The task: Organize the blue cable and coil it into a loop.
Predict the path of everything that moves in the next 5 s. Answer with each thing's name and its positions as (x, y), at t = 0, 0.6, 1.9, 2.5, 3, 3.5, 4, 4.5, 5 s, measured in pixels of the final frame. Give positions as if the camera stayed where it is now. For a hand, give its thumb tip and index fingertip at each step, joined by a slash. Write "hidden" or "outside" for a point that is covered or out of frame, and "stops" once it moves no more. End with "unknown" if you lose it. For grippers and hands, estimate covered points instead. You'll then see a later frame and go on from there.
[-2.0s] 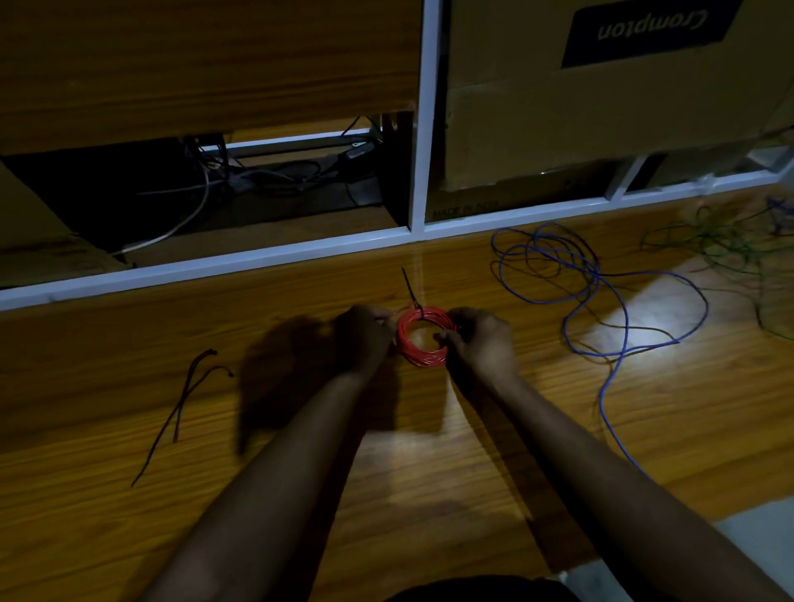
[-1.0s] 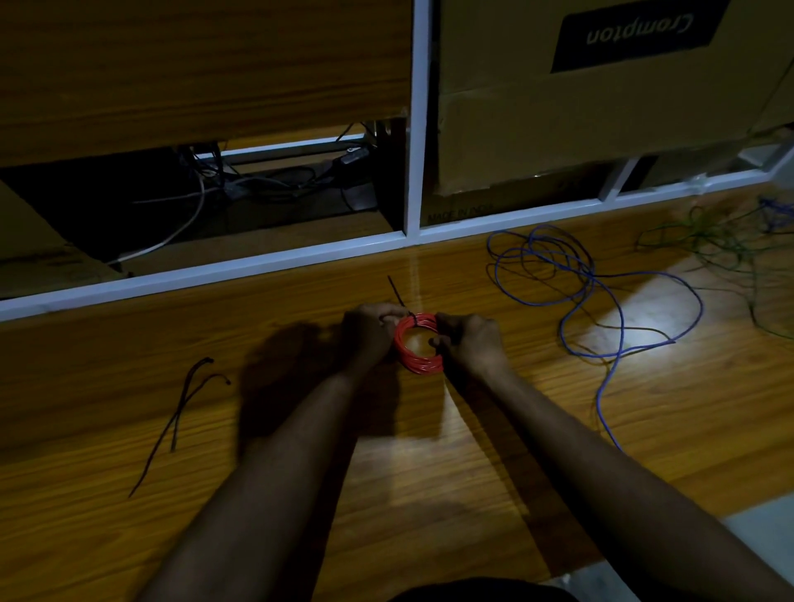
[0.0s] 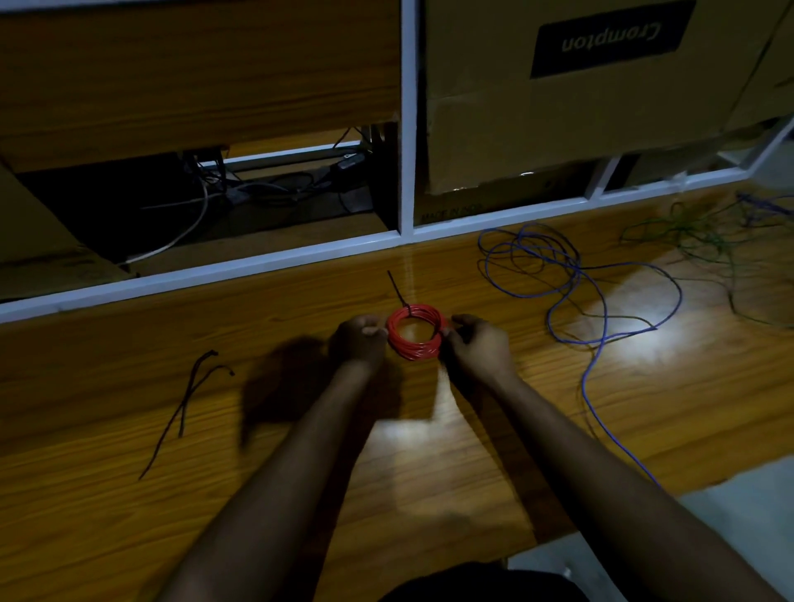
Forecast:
blue cable: (573, 281) (579, 291) (652, 374) (588, 370) (629, 344) (589, 386) (593, 344) (559, 299) (545, 382)
left hand: (377, 326)/(376, 319) (518, 425)/(529, 428) (439, 417)/(490, 432) (377, 247)/(432, 279) (566, 305)/(598, 347) (544, 297)/(597, 355) (499, 230)/(508, 311) (467, 219)/(504, 279) (544, 264)/(573, 321)
right hand: (448, 328)/(454, 320) (597, 422)/(590, 405) (562, 379)/(553, 379) (537, 481)/(524, 494) (644, 601)/(528, 552) (709, 273)/(722, 284) (672, 402)/(657, 394) (640, 570)/(613, 486) outside/(719, 419)

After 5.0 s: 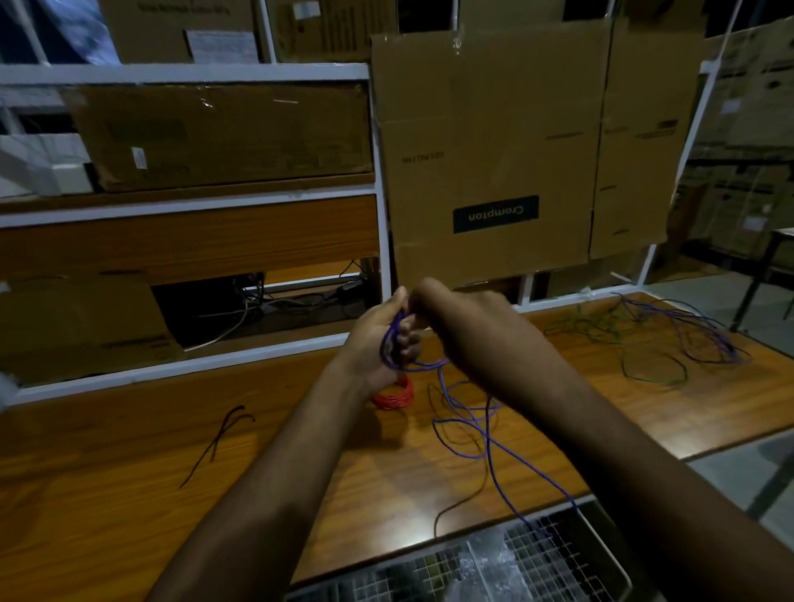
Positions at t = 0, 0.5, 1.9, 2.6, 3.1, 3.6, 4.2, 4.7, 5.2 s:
blue cable: (434, 366) (453, 351) (415, 360) (381, 328) (382, 327) (387, 324) (405, 330) (384, 326) (389, 325)
left hand: (407, 293)/(415, 310) (418, 288)/(415, 312) (395, 299)/(391, 333) (335, 285)/(331, 310) (346, 294)/(347, 318) (351, 289)/(358, 312) (373, 288)/(379, 316) (346, 293)/(346, 317) (348, 290)/(349, 313)
right hand: (429, 321)/(407, 298) (459, 285)/(491, 327) (420, 322)/(442, 306) (439, 355)/(425, 353) (479, 321)/(475, 310) (410, 399)/(393, 404) (403, 285)/(418, 295) (452, 394)/(441, 400) (457, 351)/(462, 364)

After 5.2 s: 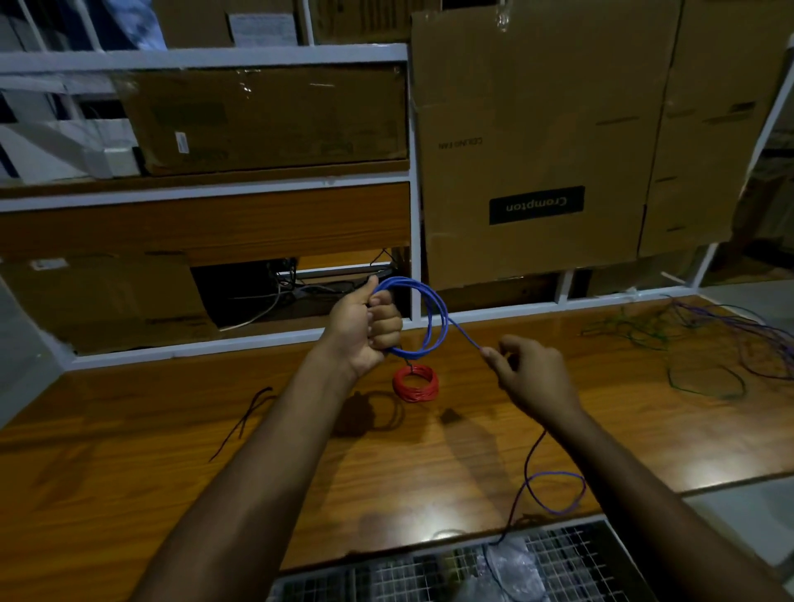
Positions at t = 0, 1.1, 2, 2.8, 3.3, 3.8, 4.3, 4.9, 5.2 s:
blue cable: (416, 318) (426, 347) (391, 316) (400, 311) (393, 331) (395, 322) (412, 333) (419, 332) (418, 325)
left hand: (376, 280)/(374, 303) (405, 297)/(406, 325) (359, 276)/(356, 299) (361, 273)/(361, 296) (357, 302)/(356, 322) (360, 287)/(364, 307) (386, 290)/(388, 317) (393, 289)/(392, 313) (390, 285)/(388, 311)
right hand: (486, 349)/(491, 363) (422, 295)/(444, 291) (516, 353)/(497, 339) (412, 390)/(412, 397) (518, 306)/(502, 321) (440, 413)/(418, 425) (446, 310)/(434, 307) (477, 292)/(470, 303) (463, 286)/(455, 307)

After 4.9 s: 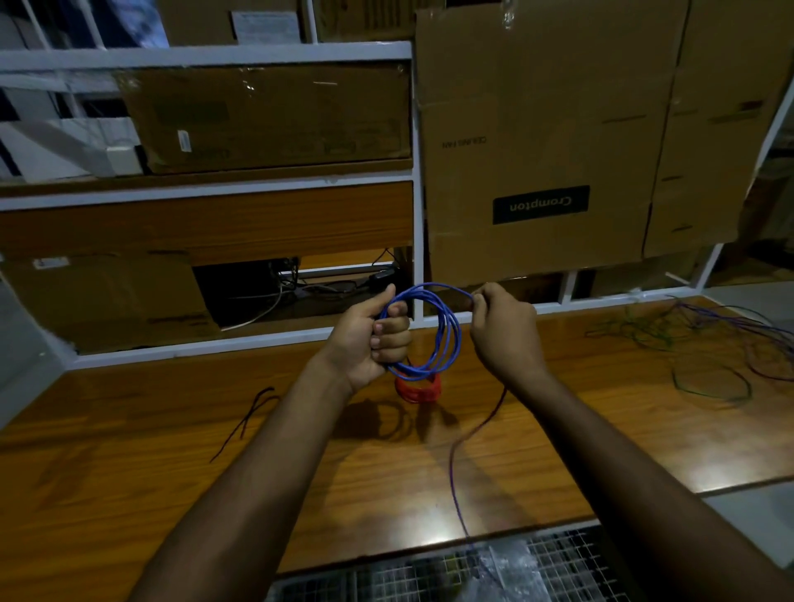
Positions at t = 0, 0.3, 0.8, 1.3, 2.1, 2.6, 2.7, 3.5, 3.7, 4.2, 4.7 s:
blue cable: (423, 333) (422, 325) (414, 314) (404, 307) (421, 347) (396, 319) (398, 318) (400, 318) (390, 317) (396, 327) (401, 330)
left hand: (397, 289)/(395, 313) (393, 285)/(391, 311) (381, 276)/(382, 297) (368, 271)/(375, 291) (399, 298)/(394, 325) (359, 278)/(356, 304) (361, 280)/(359, 304) (354, 276)/(361, 305) (346, 277)/(352, 307) (354, 279)/(361, 312) (367, 287)/(382, 318)
right hand: (481, 292)/(474, 303) (467, 286)/(459, 307) (450, 315)/(441, 337) (437, 415)/(434, 413) (422, 295)/(469, 295) (498, 392)/(477, 393) (504, 403)/(486, 402) (441, 413)/(446, 425) (474, 343)/(456, 331) (469, 414)/(467, 412) (423, 382)/(401, 360)

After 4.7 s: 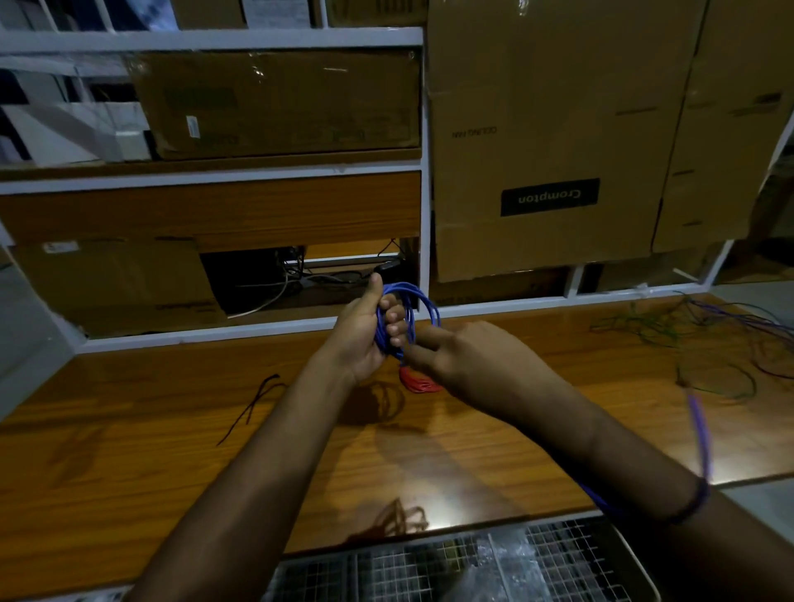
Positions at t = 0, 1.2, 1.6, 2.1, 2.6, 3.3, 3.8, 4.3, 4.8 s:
blue cable: (408, 319) (423, 332) (421, 344) (404, 330) (396, 320) (408, 317) (412, 322) (432, 412) (452, 456)
left hand: (375, 276)/(389, 307) (405, 288)/(405, 314) (402, 300)/(402, 321) (382, 287)/(383, 313) (369, 284)/(365, 303) (377, 281)/(383, 300) (373, 293)/(391, 314) (404, 318)/(417, 361) (437, 377)/(449, 412)
right hand: (429, 370)/(408, 348) (434, 318)/(430, 289) (454, 323)/(441, 309) (453, 328)/(454, 329) (451, 343)/(454, 318) (434, 363)/(435, 348) (433, 370)/(426, 363) (408, 352)/(400, 305) (455, 411)/(465, 427)

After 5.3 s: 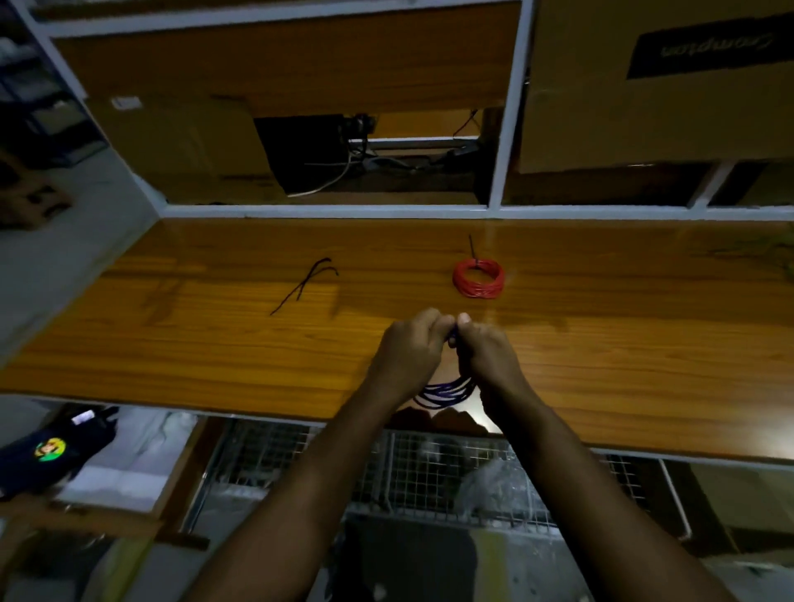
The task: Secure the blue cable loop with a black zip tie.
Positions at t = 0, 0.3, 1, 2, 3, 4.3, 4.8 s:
blue cable: (447, 376) (344, 342) (268, 308) (437, 356) (509, 391) (548, 445) (541, 446)
black zip tie: (299, 285) (299, 285) (310, 284) (421, 348) (527, 331) (539, 417) (536, 418)
left hand: (448, 318)/(443, 340) (336, 296)/(339, 311) (266, 278)/(267, 291) (433, 299)/(441, 323) (503, 333)/(511, 346) (542, 366)/(554, 382) (538, 368)/(548, 382)
right hand: (462, 311)/(450, 347) (351, 295)/(341, 317) (331, 269)/(339, 265) (445, 288)/(443, 305) (515, 353)/(531, 341) (576, 377)/(571, 367) (567, 378)/(569, 381)

